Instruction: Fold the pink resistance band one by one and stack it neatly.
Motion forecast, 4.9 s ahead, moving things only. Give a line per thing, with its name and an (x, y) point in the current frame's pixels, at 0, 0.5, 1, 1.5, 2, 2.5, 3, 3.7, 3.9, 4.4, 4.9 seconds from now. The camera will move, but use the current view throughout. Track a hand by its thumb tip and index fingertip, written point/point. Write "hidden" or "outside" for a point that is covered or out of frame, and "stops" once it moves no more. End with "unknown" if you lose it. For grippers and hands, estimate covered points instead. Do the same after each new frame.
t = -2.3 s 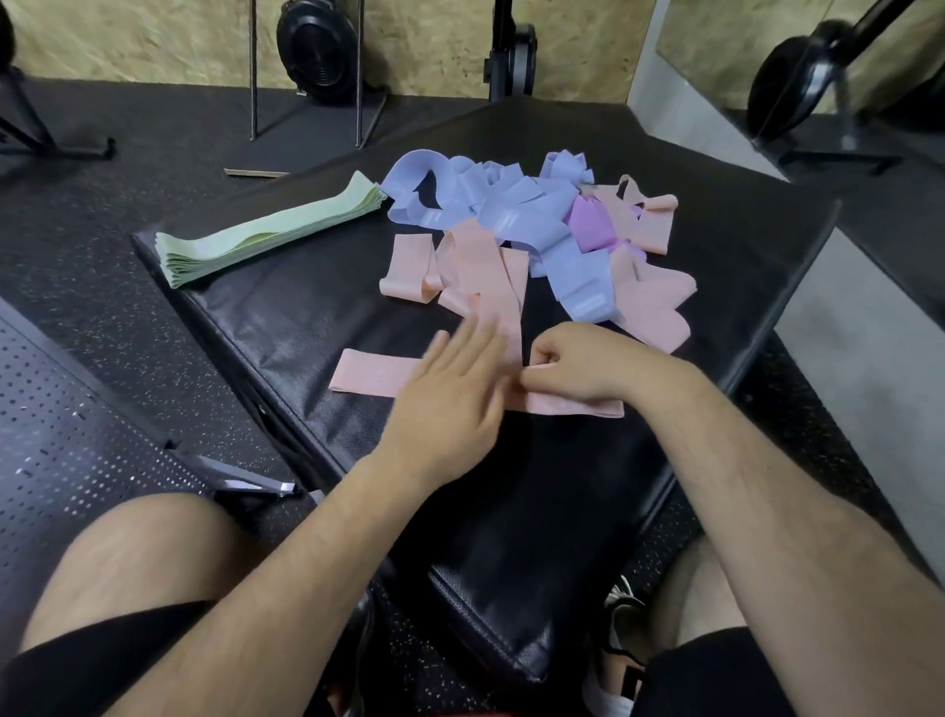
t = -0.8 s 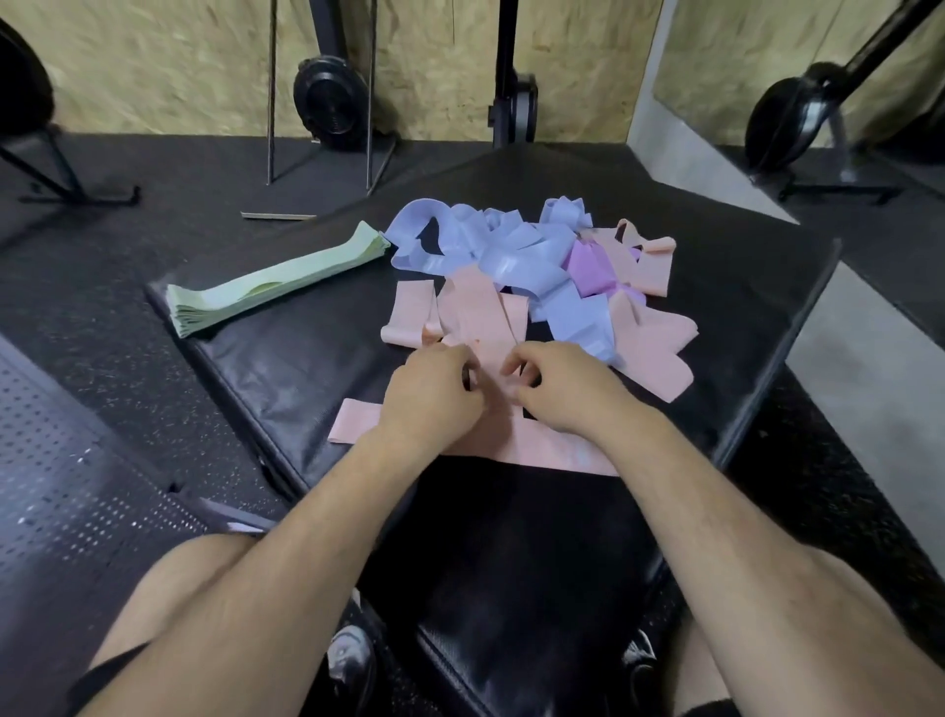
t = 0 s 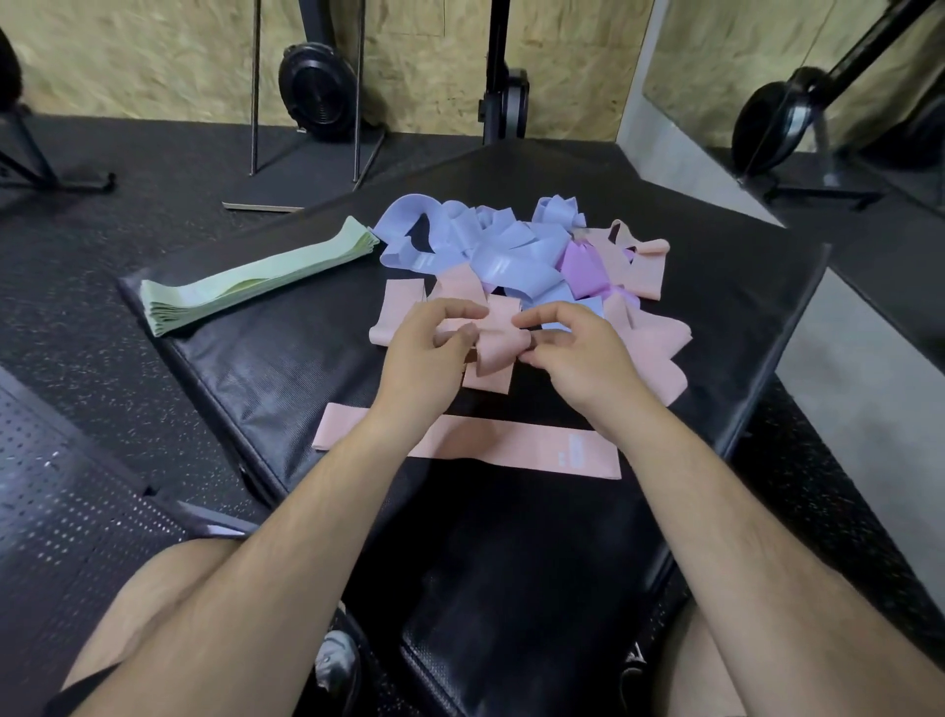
pink resistance band: (490, 340) (499, 331) (485, 326) (466, 320) (454, 334) (483, 310) (463, 416) (433, 447) (438, 445) (453, 452) (459, 433)
left hand: (462, 329)/(482, 312) (489, 336)/(490, 317) (494, 334)/(495, 329) (454, 309)/(454, 271) (438, 303)/(448, 289) (434, 255)/(444, 265) (366, 363)/(368, 371) (349, 396)/(343, 400) (345, 399)/(344, 400) (397, 419)/(391, 380) (406, 421)/(388, 374)
right hand: (534, 357)/(514, 326) (514, 331)/(512, 313) (532, 338)/(501, 314) (486, 306)/(483, 328) (472, 326)/(478, 334) (486, 263)/(495, 289) (422, 389)/(464, 407) (404, 417)/(446, 426) (403, 417)/(444, 428) (404, 417)/(449, 430) (455, 410)/(501, 418)

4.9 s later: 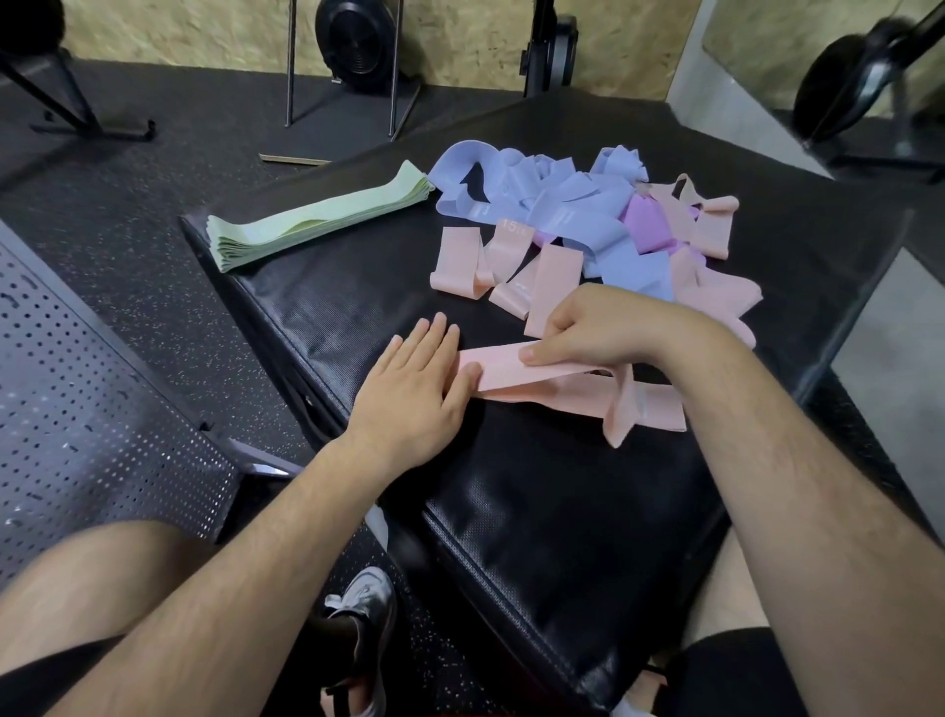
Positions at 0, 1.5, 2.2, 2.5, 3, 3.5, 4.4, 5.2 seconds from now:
pink resistance band: (539, 370) (582, 386) (543, 381) (537, 383) (544, 378) stops
pink resistance band: (548, 284) (548, 284) (548, 284) (548, 284) (548, 284) (548, 284) (546, 304) (555, 278)
left hand: (470, 363)/(451, 318) (539, 384)/(544, 341) (608, 392)/(616, 351) (615, 394)/(616, 354) (657, 404)/(658, 367) (626, 373)/(635, 348) (542, 297)/(546, 298) (545, 242)/(548, 239)
right hand: (522, 354)/(568, 365) (601, 384)/(640, 390) (625, 387)/(651, 391) (678, 399)/(674, 372) (675, 402)/(677, 399) (635, 349)/(640, 358) (559, 278)/(554, 286) (566, 246)/(560, 253)

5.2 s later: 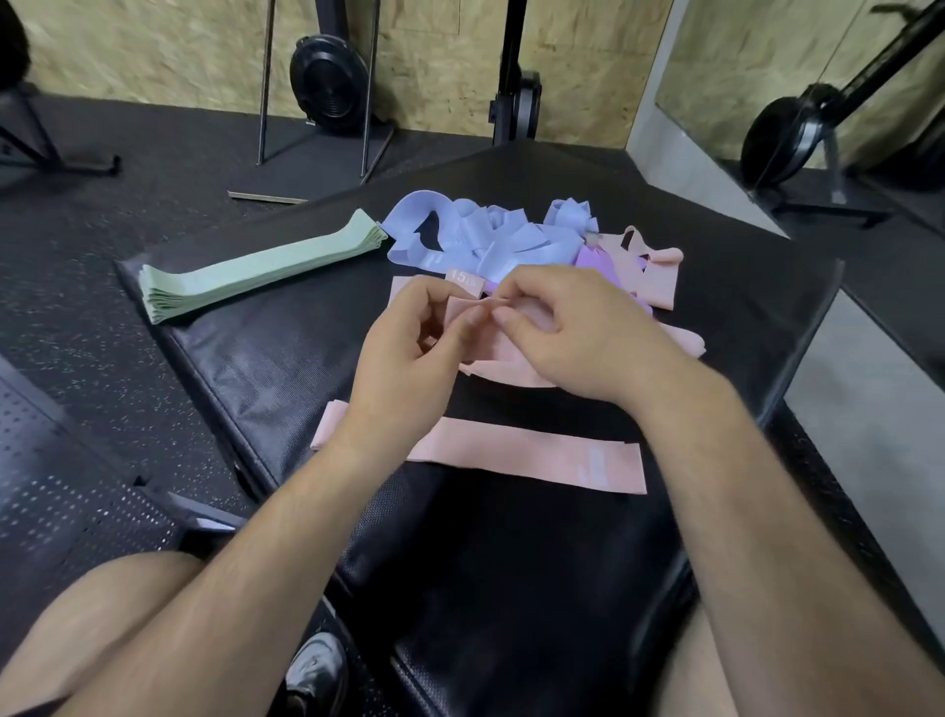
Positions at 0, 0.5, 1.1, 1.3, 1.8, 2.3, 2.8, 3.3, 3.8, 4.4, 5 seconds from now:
pink resistance band: (495, 337) (507, 405) (444, 446) (444, 445) (447, 451) (470, 449) (476, 450) (494, 454) (494, 448) (502, 451) (454, 441)
left hand: (475, 307)/(477, 305) (441, 362)/(420, 365) (346, 397)/(339, 393) (338, 399)/(337, 392) (358, 409)/(361, 379) (410, 428)/(395, 375) (423, 441)/(393, 372) (467, 441)/(461, 396) (472, 448)/(469, 391) (474, 425)/(476, 380) (543, 450)/(538, 398)
right hand: (499, 309)/(494, 316) (444, 365)/(476, 385) (402, 409)/(422, 421) (396, 410)/(423, 419) (396, 412)/(425, 419) (415, 420)/(447, 426) (462, 439)/(500, 439) (466, 437)/(501, 439) (489, 437)/(525, 441) (528, 445)/(564, 442) (581, 457)/(600, 452)

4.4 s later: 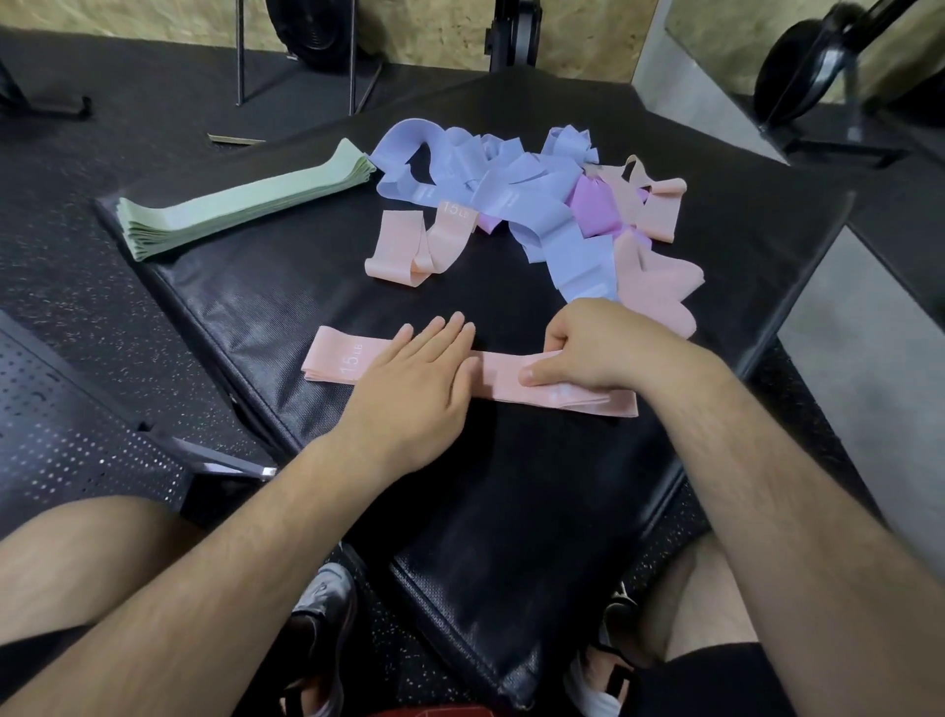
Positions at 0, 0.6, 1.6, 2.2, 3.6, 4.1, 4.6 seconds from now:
pink resistance band: (495, 377) (447, 366) (460, 369) stops
pink resistance band: (418, 245) (418, 245) (418, 245) (418, 245) (449, 293) (470, 307) (472, 298)
left hand: (467, 354)/(469, 311) (537, 377)/(532, 329) (573, 387)/(588, 340) (454, 310)/(456, 285) (430, 278)/(434, 248) (425, 290)/(442, 296) (457, 239)/(482, 227)
right hand: (522, 374)/(558, 371) (574, 385)/(594, 380) (609, 384)/(604, 381) (469, 304)/(447, 280) (461, 298)/(454, 287) (499, 290)/(495, 303) (493, 246)/(482, 243)

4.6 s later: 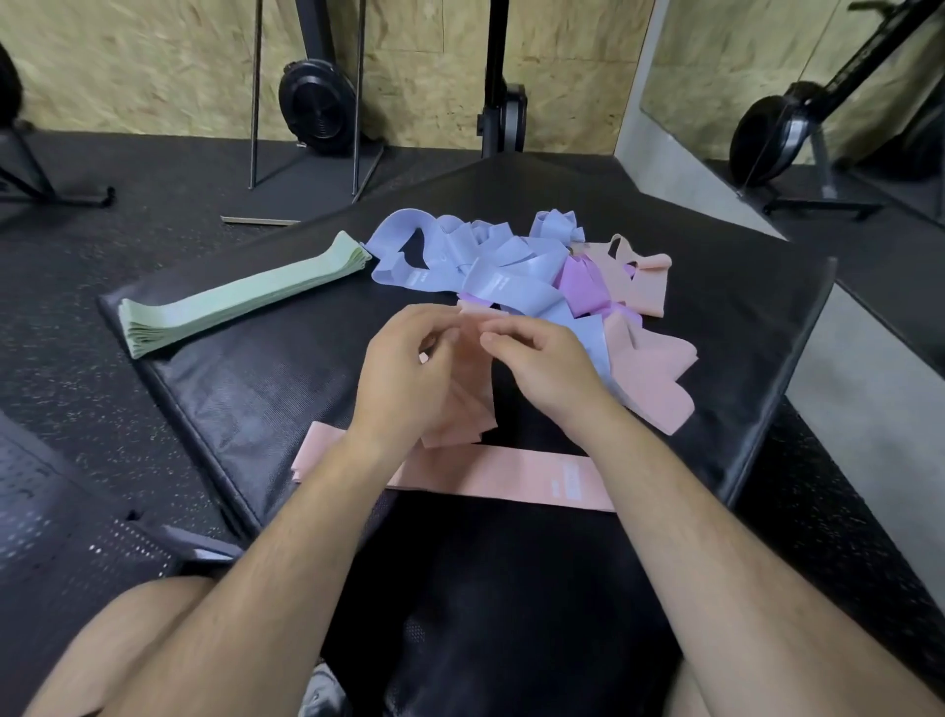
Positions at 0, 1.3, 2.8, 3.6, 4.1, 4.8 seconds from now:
pink resistance band: (465, 384) (514, 482) (482, 492) (485, 471) (480, 468) (475, 463)
left hand: (446, 334)/(470, 321) (437, 341)/(437, 351) (347, 434)/(355, 403) (368, 438)/(360, 394) (418, 450)/(420, 407) (432, 452)/(420, 400)
right hand: (483, 338)/(471, 336) (448, 378)/(450, 393) (368, 437)/(424, 441) (414, 450)/(460, 453) (429, 449)/(462, 454) (490, 458)/(536, 463)

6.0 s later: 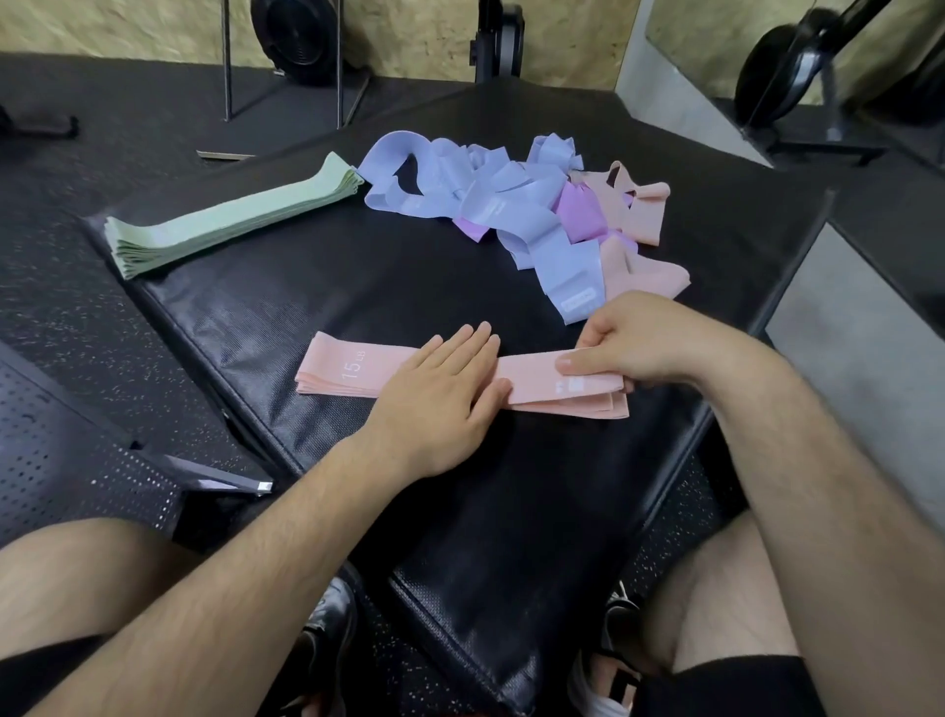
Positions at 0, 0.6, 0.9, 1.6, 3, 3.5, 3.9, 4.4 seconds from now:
pink resistance band: (509, 375) (481, 377) (491, 387) (603, 427) stops
pink resistance band: (639, 275) (639, 275) (639, 275) (639, 275) (784, 176) outside (605, 360) (567, 402)
left hand: (501, 378)/(494, 328) (573, 397)/(567, 345) (570, 392)/(574, 340) (604, 373)/(612, 341) outside unknown
right hand: (554, 364)/(585, 374) (576, 382)/(588, 384) (604, 382)/(601, 360) (621, 364)/(619, 367) outside unknown

